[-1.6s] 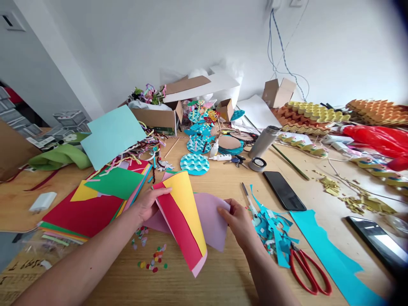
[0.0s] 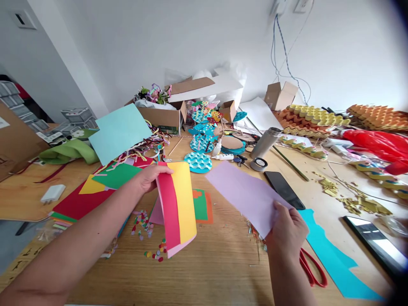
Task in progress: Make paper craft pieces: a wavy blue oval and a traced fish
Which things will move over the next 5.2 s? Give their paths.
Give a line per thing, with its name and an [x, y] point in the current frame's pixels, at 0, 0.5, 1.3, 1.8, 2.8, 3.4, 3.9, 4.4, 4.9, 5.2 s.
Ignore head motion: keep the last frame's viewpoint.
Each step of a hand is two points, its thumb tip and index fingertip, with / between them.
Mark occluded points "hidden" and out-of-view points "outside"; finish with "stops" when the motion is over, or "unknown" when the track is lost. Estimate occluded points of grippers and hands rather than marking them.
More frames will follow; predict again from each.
lavender paper sheet: [247, 196] [230, 198] [196, 202] [108, 182] [103, 188] [145, 170] [155, 175] [145, 213] [114, 185] hidden
pink, red and yellow paper sheets: [177, 206] [190, 210] [174, 208] stops
red paper sheet: [82, 202] [82, 202] [82, 202] [82, 202] [82, 202] [82, 202] [73, 205] [91, 195] [104, 176] [104, 197]
left hand: [176, 173]/[177, 170] [206, 180]/[201, 180] [161, 185]/[162, 183] [86, 200]/[87, 191] [78, 208]/[70, 201] [108, 220]/[113, 211] [109, 221]/[112, 212] [94, 201]/[97, 204] [81, 186]/[84, 187] [105, 202]/[105, 201]

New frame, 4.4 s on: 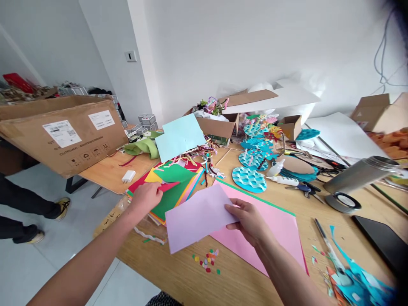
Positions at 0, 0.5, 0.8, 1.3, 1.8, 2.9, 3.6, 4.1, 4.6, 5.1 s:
lavender paper sheet: [200, 217] [173, 181] hidden hidden hidden hidden hidden hidden hidden hidden
pink, red and yellow paper sheets: [268, 231] [268, 231] [268, 231] [275, 223] [277, 224] [279, 219] [277, 214] [280, 217] [294, 220] [290, 221]
red paper sheet: [156, 185] [166, 171] [163, 188] [158, 194] stops
left hand: [158, 191]/[159, 194] [154, 176]/[154, 177] [168, 194]/[165, 193] [218, 235]/[226, 221] [228, 247]/[237, 222] [226, 246]/[230, 222] [226, 247]/[229, 221] [227, 245]/[231, 223] [228, 245]/[232, 225] [230, 248]/[233, 226]
right hand: [223, 205]/[223, 201] [189, 175]/[190, 170] [224, 178]/[222, 172] [272, 248]/[284, 224] [251, 216]/[257, 195] [260, 216]/[267, 196] [275, 214]/[281, 199] [273, 215]/[278, 201] [288, 206]/[286, 197] [280, 207]/[277, 196]

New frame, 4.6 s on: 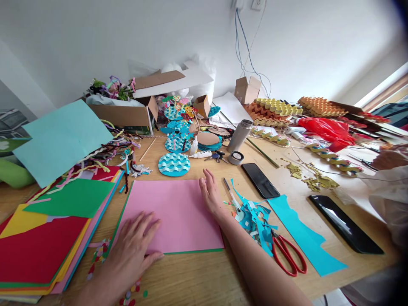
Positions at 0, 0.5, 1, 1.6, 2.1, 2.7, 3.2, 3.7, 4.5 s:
pink, red and yellow paper sheets: [171, 215] [167, 220] [164, 224] [164, 226] [136, 223] stops
black and teal pipe cleaners: [126, 176] [126, 176] [126, 176] [126, 176] [126, 176] [126, 176] [125, 171] [123, 161] hidden
left hand: [157, 250]/[160, 223] [158, 253]/[161, 223] [157, 254]/[161, 224] [157, 254]/[161, 224] [158, 260]/[161, 225] [160, 260]/[161, 224] [124, 172]/[135, 171] [128, 170]/[130, 172] [144, 171]/[145, 168]
right hand: [200, 180]/[201, 171] [196, 184]/[194, 174] [199, 187]/[197, 178] [198, 190]/[200, 182] [193, 191]/[195, 176] [181, 209]/[176, 190] [185, 197]/[182, 185] [186, 196]/[183, 185] [188, 193]/[186, 184]

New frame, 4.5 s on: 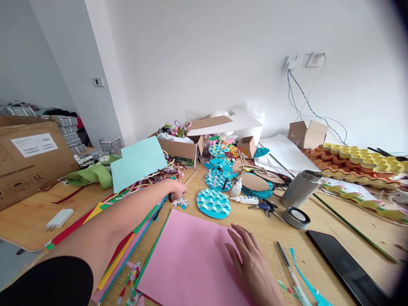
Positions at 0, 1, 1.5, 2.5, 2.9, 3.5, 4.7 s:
bunch of paper cutout templates: [179, 201] [212, 249] [209, 263] [213, 301] [201, 292] [206, 285] [215, 296]
white paper fish template: hidden hidden [222, 261] [244, 239] [242, 244] [238, 242] [236, 242]
left hand: [183, 200]/[183, 197] [208, 257]/[211, 247] [202, 255]/[210, 249] [202, 284]/[209, 267] outside/[247, 296] outside [199, 295]/[206, 292]
right hand: [228, 245]/[226, 231] [224, 248]/[221, 239] [228, 253]/[226, 258] [257, 234]/[255, 240] [259, 240]/[255, 236] [246, 246]/[241, 239] [229, 289]/[226, 288]

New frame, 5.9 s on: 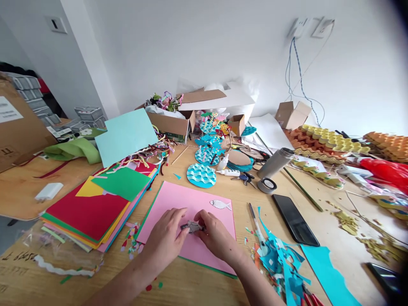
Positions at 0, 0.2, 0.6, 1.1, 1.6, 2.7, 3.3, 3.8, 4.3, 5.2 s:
bunch of paper cutout templates: [191, 227] [191, 227] [182, 165] [168, 170] stops
wavy blue paper oval: [201, 176] [201, 176] [201, 176] [202, 175] [195, 173] [190, 169] stops
left hand: [183, 227]/[189, 212] [181, 223]/[186, 209] [185, 236]/[191, 235] [181, 237]/[188, 233] [182, 237]/[189, 233] unknown
right hand: [199, 234]/[195, 226] [200, 231]/[193, 226] [187, 167]/[186, 163] [208, 185]/[210, 166] [204, 184]/[207, 168] [207, 166]/[203, 162] [191, 178]/[199, 164] [172, 157]/[174, 160] [171, 161]/[170, 162] [165, 169]/[167, 168]

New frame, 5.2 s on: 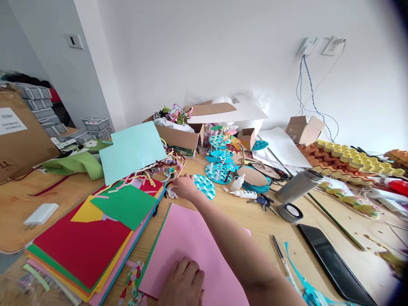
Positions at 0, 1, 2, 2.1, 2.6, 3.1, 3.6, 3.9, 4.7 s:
gray and white pen: [284, 259] [294, 253] [271, 254] [267, 254] [268, 251] [275, 245] [277, 242] [278, 242] [317, 246]
left hand: [202, 284]/[201, 279] [205, 287]/[209, 278] [197, 293]/[207, 286] [197, 296]/[208, 287] [220, 264]/[223, 264] [230, 245]/[236, 241] [237, 254]/[236, 244] [240, 257]/[242, 243] [245, 257]/[243, 242]
right hand: [173, 189]/[175, 186] [289, 262]/[290, 269] [261, 254]/[247, 239] [258, 255]/[243, 239] [258, 257]/[242, 240] [260, 257]/[244, 239] [264, 259]/[248, 238] [264, 258]/[248, 238] [281, 246]/[271, 239]

